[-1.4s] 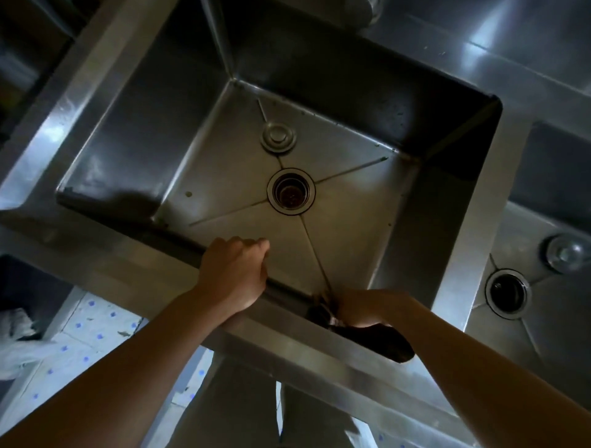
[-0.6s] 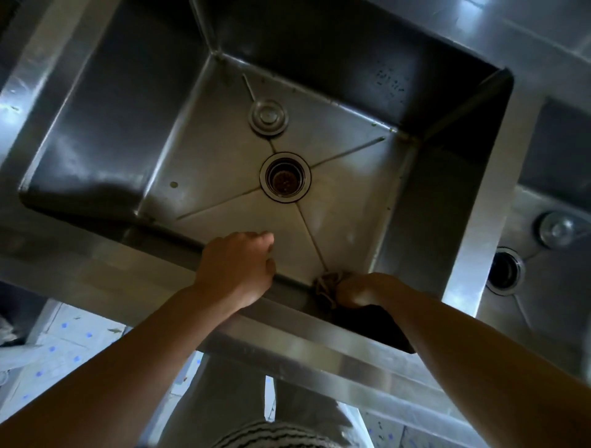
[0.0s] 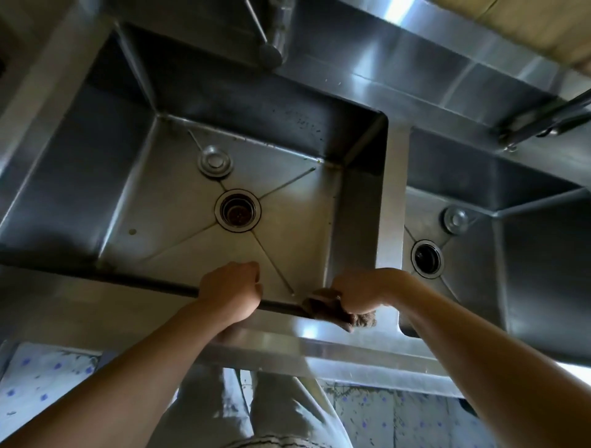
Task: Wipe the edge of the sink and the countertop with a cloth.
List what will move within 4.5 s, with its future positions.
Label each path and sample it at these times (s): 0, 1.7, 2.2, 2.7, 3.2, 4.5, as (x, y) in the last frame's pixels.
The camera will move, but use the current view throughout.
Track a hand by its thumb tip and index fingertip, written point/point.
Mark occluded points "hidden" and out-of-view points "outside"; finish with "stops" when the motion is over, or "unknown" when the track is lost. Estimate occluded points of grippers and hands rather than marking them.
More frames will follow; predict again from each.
crumpled gray-brown cloth: (334, 310) hidden (327, 294) (347, 264) (341, 259) (351, 193)
left hand: (256, 277)/(257, 279) (331, 293)/(330, 284) (327, 295)/(327, 282) (351, 263)/(352, 255) (343, 255)/(343, 251) (358, 183)/(362, 177)

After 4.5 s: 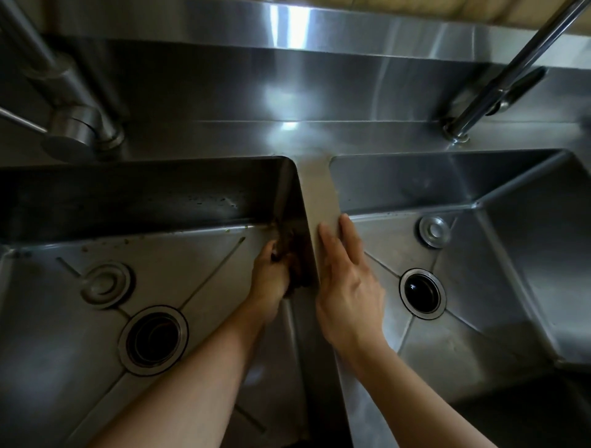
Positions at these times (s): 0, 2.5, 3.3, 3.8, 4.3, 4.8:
crumpled gray-brown cloth: (290, 266) (279, 238) (241, 247) (351, 227) (370, 236) (361, 206)
left hand: (294, 250)/(296, 240) (278, 232)/(278, 235) (236, 229)/(243, 241) (310, 189)/(326, 207) (348, 188)/(358, 172) (346, 180)/(354, 163)
right hand: (323, 269)/(320, 223) (303, 196)/(310, 171) (255, 259)/(274, 202) (366, 239)/(373, 193) (378, 243)/(382, 232) (369, 200)/(368, 197)

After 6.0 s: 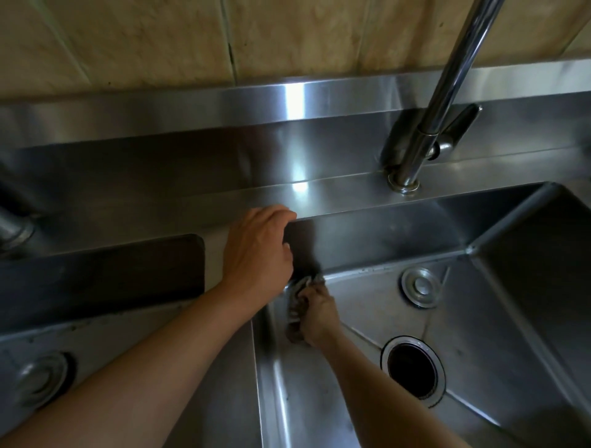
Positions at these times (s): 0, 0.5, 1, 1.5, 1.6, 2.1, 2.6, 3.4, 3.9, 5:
crumpled gray-brown cloth: (304, 301) (308, 312) (177, 302) (124, 303) (125, 290) (92, 219) (142, 270) (129, 271) (60, 290) (196, 292)
left hand: (283, 241)/(292, 209) (194, 266)/(201, 233) (15, 329)/(22, 273) outside outside outside outside outside outside outside
right hand: (306, 298)/(300, 301) (327, 308)/(313, 296) (198, 294)/(178, 275) (134, 299)/(145, 282) (134, 290)/(145, 273) (76, 251)/(78, 207) (135, 294)/(152, 267) (132, 272)/(146, 258) (58, 297)/(83, 280) (195, 294)/(222, 284)

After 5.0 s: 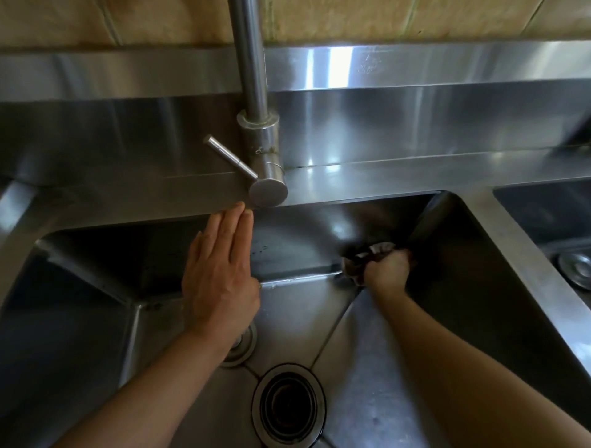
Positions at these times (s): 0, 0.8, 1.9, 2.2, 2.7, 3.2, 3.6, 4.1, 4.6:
crumpled gray-brown cloth: (368, 261) (287, 292) (368, 270) (404, 221) (348, 267) (243, 235) (249, 260) (225, 258) (204, 291)
left hand: (235, 285)/(240, 218) (240, 284)/(244, 216) (235, 291)/(242, 221) (238, 294)/(242, 225) (240, 290)/(248, 217) (164, 286)/(164, 205) (149, 286)/(135, 202) (154, 286)/(141, 203) (91, 290)/(57, 204)
right hand: (372, 262)/(393, 256) (294, 282)/(292, 279) (378, 265)/(389, 264) (416, 224)/(433, 211) (332, 271)/(378, 259) (243, 230)/(262, 222) (239, 257)/(266, 247) (219, 253)/(239, 250) (199, 277)/(213, 277)

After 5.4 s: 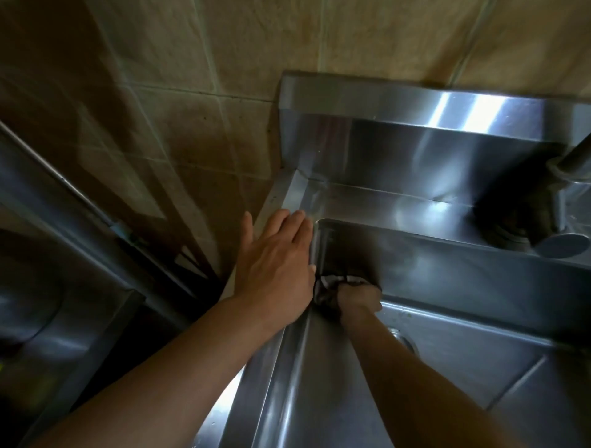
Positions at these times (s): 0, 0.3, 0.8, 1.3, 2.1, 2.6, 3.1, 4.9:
crumpled gray-brown cloth: (338, 289) (336, 241) (329, 287) (323, 290) (312, 318) (295, 409) outside outside
left hand: (321, 255)/(314, 201) (301, 253)/(312, 207) (299, 258)/(310, 213) (315, 255)/(325, 208) (300, 272)/(315, 227) (266, 377)/(281, 297) outside/(254, 393) outside
right hand: (340, 282)/(340, 281) (332, 227)/(340, 225) (314, 284)/(327, 285) (315, 310)/(315, 288) (313, 332)/(310, 302) (300, 417)/(291, 379) outside outside

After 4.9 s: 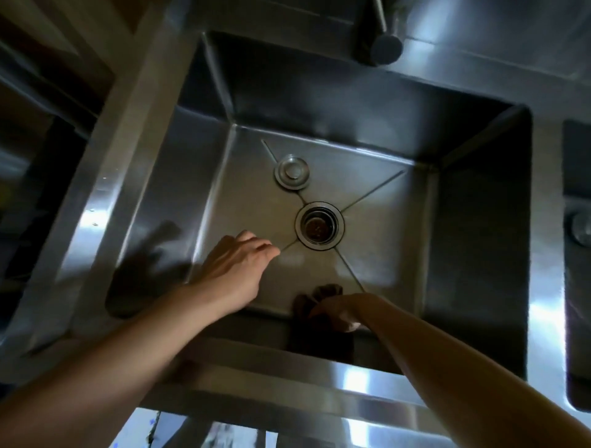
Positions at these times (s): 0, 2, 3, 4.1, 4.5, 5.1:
crumpled gray-brown cloth: (318, 304) (412, 312) (416, 292) (419, 166) (422, 172) (402, 170)
left hand: (252, 260)/(286, 242) (418, 338)/(411, 321) (424, 295)/(413, 288) (425, 166)/(410, 169) (425, 164)/(406, 171) (411, 167)/(393, 169)
right hand: (317, 319)/(310, 321) (513, 262)/(554, 228) (511, 239)/(553, 200) (524, 178)/(545, 148) (518, 178)/(550, 146) (494, 168)/(511, 125)

